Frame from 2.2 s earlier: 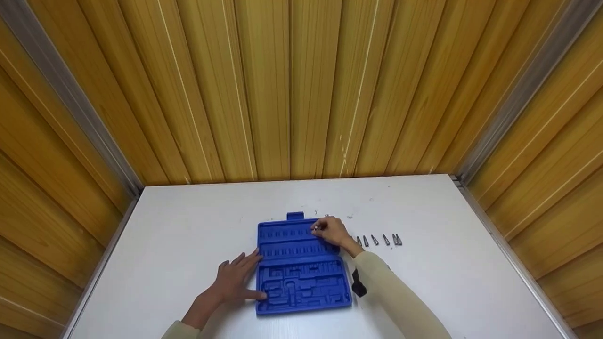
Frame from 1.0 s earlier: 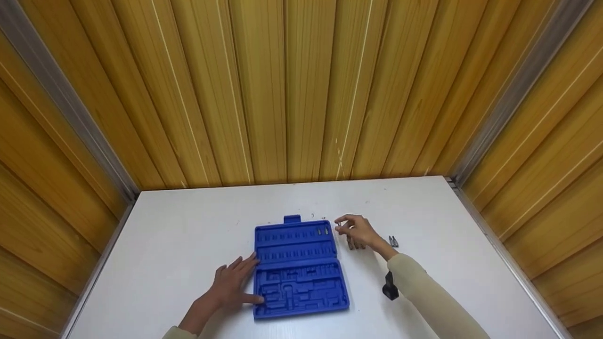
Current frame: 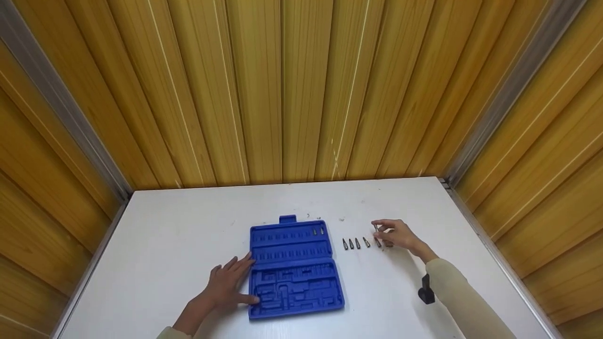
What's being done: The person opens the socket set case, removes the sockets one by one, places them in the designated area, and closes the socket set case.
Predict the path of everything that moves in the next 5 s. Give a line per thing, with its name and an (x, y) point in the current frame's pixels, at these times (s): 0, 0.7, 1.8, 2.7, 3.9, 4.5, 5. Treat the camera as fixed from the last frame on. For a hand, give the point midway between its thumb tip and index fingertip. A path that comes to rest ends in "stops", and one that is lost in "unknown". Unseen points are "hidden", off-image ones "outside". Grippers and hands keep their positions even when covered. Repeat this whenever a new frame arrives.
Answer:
small metal bit socket: (377, 229) (391, 233) (396, 240) stops
right hand: (378, 231) (395, 236) (400, 244) (397, 229) (328, 235) (320, 233) (320, 233)

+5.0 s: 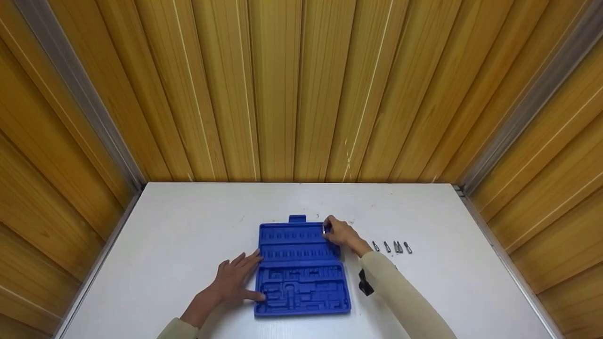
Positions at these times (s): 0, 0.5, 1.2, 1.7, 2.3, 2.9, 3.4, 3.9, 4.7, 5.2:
small metal bit socket: (325, 230) (326, 229) (336, 228) (347, 226) (378, 225) (405, 237) (417, 247) stops
right hand: (329, 234) (330, 237) (337, 234) (350, 229) (381, 230) (408, 240) (421, 251) (417, 250) (392, 240) (357, 237)

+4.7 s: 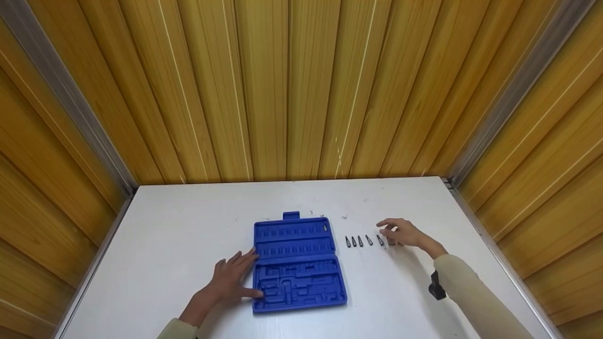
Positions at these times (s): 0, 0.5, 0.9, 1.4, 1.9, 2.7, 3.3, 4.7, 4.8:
small metal bit socket: (326, 228) (326, 228) (326, 228) (327, 224) (327, 224) (334, 222) (331, 218) (355, 219) (360, 219)
right hand: (384, 232) (350, 230) (332, 228) (330, 229) (329, 229) (329, 230) (334, 219) (357, 223) (364, 222)

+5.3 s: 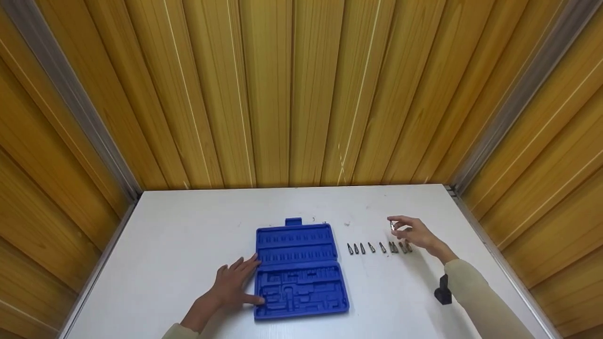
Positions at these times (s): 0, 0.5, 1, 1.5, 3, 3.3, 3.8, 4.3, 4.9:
small metal bit socket: (392, 225) (414, 235) (417, 245) stops
left hand: (268, 284) (267, 283) (268, 283) (268, 283) (263, 262) (263, 254) (264, 246) (262, 235) (261, 236)
right hand: (397, 229) (416, 238) (422, 248) (420, 249) (357, 245) (341, 244) (338, 239) (336, 225) (335, 227)

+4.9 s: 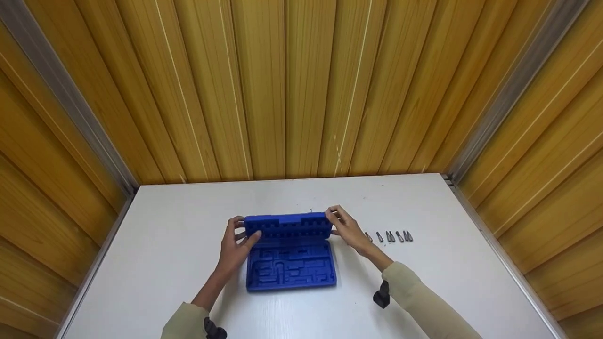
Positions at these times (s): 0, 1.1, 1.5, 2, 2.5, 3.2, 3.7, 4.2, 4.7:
left hand: (257, 227) (267, 260) (269, 252) (269, 249) (270, 249) (269, 250) (258, 249) (224, 238) (211, 228)
right hand: (331, 217) (329, 258) (320, 247) (303, 246) (301, 245) (301, 247) (323, 241) (367, 222) (395, 214)

